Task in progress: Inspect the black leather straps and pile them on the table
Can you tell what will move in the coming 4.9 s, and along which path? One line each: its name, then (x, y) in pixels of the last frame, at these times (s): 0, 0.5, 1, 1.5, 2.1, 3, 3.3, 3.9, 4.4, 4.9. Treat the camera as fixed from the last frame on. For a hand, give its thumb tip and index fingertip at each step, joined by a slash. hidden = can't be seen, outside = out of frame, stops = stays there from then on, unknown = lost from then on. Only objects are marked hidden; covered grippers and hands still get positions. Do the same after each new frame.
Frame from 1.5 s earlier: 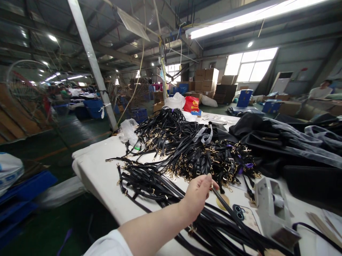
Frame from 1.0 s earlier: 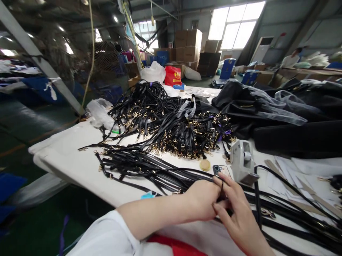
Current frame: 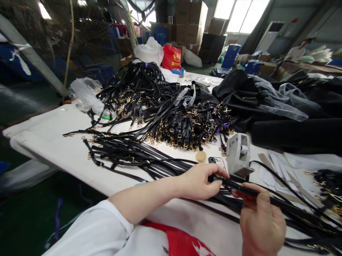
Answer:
black leather strap with gold hardware: (233, 185) (231, 186) (230, 186) (231, 185) (232, 185) (240, 194) (240, 190) (236, 189) (224, 184) (227, 195)
left hand: (219, 183)/(230, 180) (218, 186)/(228, 180) (215, 185)/(230, 182) (220, 182)/(227, 183) (219, 182)/(223, 180) (233, 201)/(231, 189) (235, 200)/(233, 190) (236, 201)/(232, 189) (231, 187)/(226, 182) (225, 187)/(215, 192)
right hand: (262, 192)/(246, 187) (234, 188)/(232, 181) (237, 189)/(234, 181) (239, 190)/(237, 183) (245, 191)/(242, 190) (289, 200)/(267, 183) (255, 192)/(248, 198) (245, 192)/(238, 197) (230, 189)/(225, 191) (222, 197)/(221, 190)

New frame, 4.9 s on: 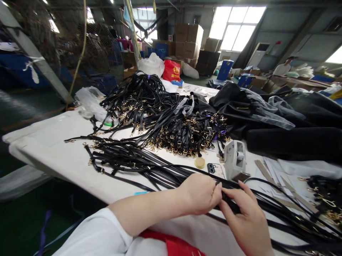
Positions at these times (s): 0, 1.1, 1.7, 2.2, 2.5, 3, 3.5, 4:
black leather strap with gold hardware: (226, 197) (221, 184) (217, 193) (213, 193) (217, 196) (223, 196) (222, 196) (221, 193)
left hand: (223, 189)/(214, 195) (216, 163)/(225, 180) (215, 202)/(215, 196) (211, 200)/(210, 191) (213, 202)/(213, 193) (224, 206)/(223, 194) (222, 203)/(224, 191) (216, 195)/(219, 189)
right hand: (221, 198)/(220, 192) (223, 199)/(219, 191) (220, 194)/(221, 207) (216, 194)/(216, 207) (222, 195)/(226, 214) (227, 194)/(234, 217) (224, 194)/(229, 214) (224, 191)/(223, 211)

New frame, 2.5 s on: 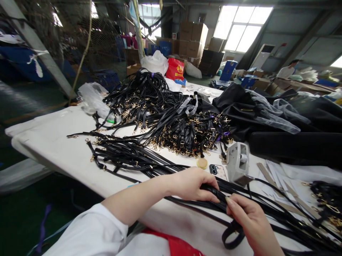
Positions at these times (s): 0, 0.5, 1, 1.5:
left hand: (218, 204)/(219, 195) (230, 209)/(229, 198) (228, 207)/(229, 194) (222, 198)/(225, 192)
right hand: (227, 198)/(231, 218) (233, 198)/(239, 221) (229, 197)/(234, 218) (230, 195)/(229, 214)

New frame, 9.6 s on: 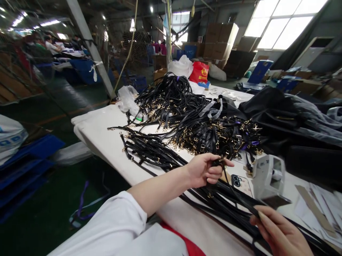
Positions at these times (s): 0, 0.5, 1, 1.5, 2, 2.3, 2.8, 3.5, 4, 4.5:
black leather strap with gold hardware: (234, 193) (241, 195) (255, 205) (271, 227) (266, 219) (289, 242) outside outside outside (296, 244)
left hand: (219, 159)/(232, 167) (232, 177)/(243, 191) (252, 195)/(247, 207) (251, 221)/(240, 225) (245, 215)/(241, 222) (277, 247)/(266, 252) outside outside outside (279, 243)/(245, 220)
right hand: (258, 216)/(252, 210) (251, 215)/(252, 208) (255, 212)/(250, 197) (333, 226)/(298, 210) (321, 213)/(295, 204) (340, 224)/(331, 219) outside outside outside outside/(323, 234)

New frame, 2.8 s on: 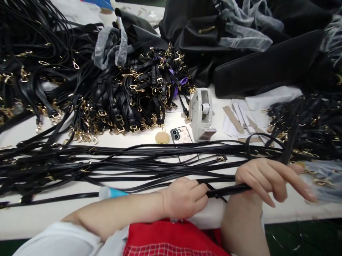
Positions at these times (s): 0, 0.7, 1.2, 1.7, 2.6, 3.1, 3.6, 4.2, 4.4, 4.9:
black leather strap with gold hardware: (226, 191) (230, 209) (221, 198) (214, 188) (202, 184) (200, 185) (202, 178) (198, 180) (192, 182) (195, 178)
left hand: (205, 200)/(200, 204) (214, 230)/(206, 231) (207, 211)/(197, 214) (194, 215)/(165, 203) (192, 192)/(189, 184) (204, 196)/(191, 183) (200, 194)/(190, 181) (201, 197)/(189, 184) (202, 196)/(188, 185) (196, 197)/(192, 184)
right hand: (298, 172)/(302, 200) (310, 203)/(304, 213) (275, 160)/(268, 176) (265, 162)/(234, 156) (255, 188)/(226, 167) (207, 174)/(202, 178) (218, 174)/(208, 173) (206, 179)/(205, 182) (196, 181)/(197, 186) (204, 180)/(205, 176)

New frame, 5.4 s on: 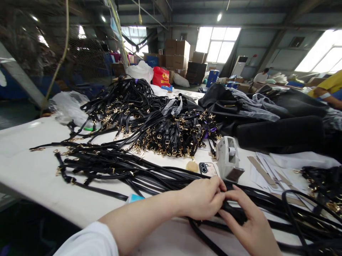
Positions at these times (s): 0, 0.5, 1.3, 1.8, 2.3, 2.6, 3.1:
black leather strap with gold hardware: (227, 205) (222, 203) (217, 186) (218, 180) (226, 188) (223, 191) (222, 191)
left hand: (224, 197)/(225, 191) (234, 197)/(218, 207) (206, 202)/(210, 186) (207, 179)/(202, 180) (226, 194)/(224, 192) (226, 199)/(221, 194) (225, 197)/(222, 197)
right hand: (225, 208)/(224, 198) (226, 206)/(227, 201) (215, 192)/(210, 191) (233, 179)/(234, 196) (229, 182)/(232, 201) (227, 185)/(230, 202) (228, 184)/(231, 204)

